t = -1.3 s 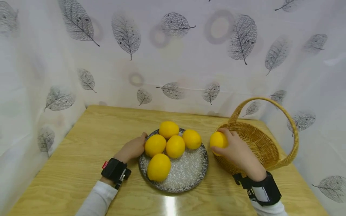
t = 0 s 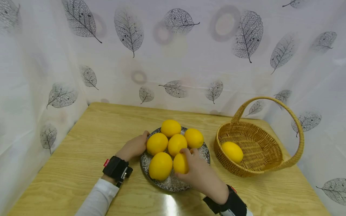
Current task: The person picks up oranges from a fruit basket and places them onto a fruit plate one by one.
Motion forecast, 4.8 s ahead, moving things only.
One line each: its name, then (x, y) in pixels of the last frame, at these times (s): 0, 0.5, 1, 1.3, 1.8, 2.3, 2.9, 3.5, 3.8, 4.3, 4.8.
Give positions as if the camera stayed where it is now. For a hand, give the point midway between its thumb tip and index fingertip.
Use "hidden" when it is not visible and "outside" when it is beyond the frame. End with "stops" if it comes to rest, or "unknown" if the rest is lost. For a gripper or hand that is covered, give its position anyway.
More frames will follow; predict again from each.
right hand: (177, 163) (175, 166) (175, 165) (175, 165) (176, 165) (182, 155) (212, 135) (222, 143) (223, 146) stops

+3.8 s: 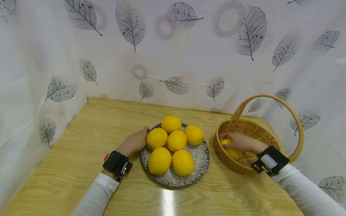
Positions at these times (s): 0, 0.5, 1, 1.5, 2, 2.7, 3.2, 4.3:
yellow orange: (232, 149) (231, 150) (231, 150) (230, 148) (229, 147) (230, 141) (226, 138) hidden
right hand: (222, 143) (221, 144) (220, 145) (223, 144) (223, 144) (223, 137) (219, 134) unknown

